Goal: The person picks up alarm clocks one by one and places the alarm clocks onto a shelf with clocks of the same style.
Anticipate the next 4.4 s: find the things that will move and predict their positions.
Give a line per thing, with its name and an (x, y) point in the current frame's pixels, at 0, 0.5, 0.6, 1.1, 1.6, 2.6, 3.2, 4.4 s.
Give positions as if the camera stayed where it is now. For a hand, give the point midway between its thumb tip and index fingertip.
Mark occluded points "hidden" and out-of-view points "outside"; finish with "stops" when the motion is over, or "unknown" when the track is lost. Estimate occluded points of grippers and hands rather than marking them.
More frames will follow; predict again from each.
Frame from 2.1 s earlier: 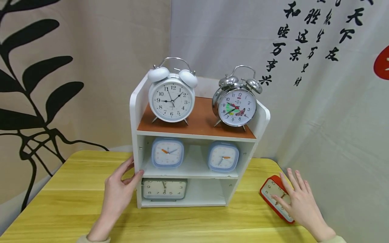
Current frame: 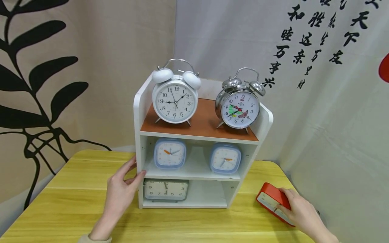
red rectangular alarm clock: (277, 204) (264, 209) (263, 209) (252, 215) (239, 216) (215, 214) (209, 209) (204, 204)
right hand: (273, 199) (262, 206) (260, 207) (250, 214) (236, 215) (213, 213) (206, 207) (201, 202)

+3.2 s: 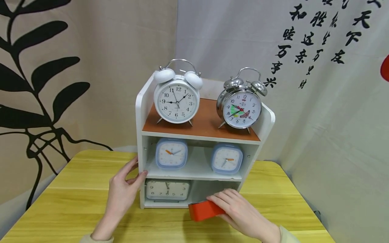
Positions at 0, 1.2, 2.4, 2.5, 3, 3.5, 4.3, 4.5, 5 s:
red rectangular alarm clock: (210, 209) (205, 204) (206, 198) (206, 197) (207, 196) (209, 196) (211, 194) stops
right hand: (208, 207) (203, 202) (206, 191) (206, 190) (206, 189) (209, 188) (211, 186) stops

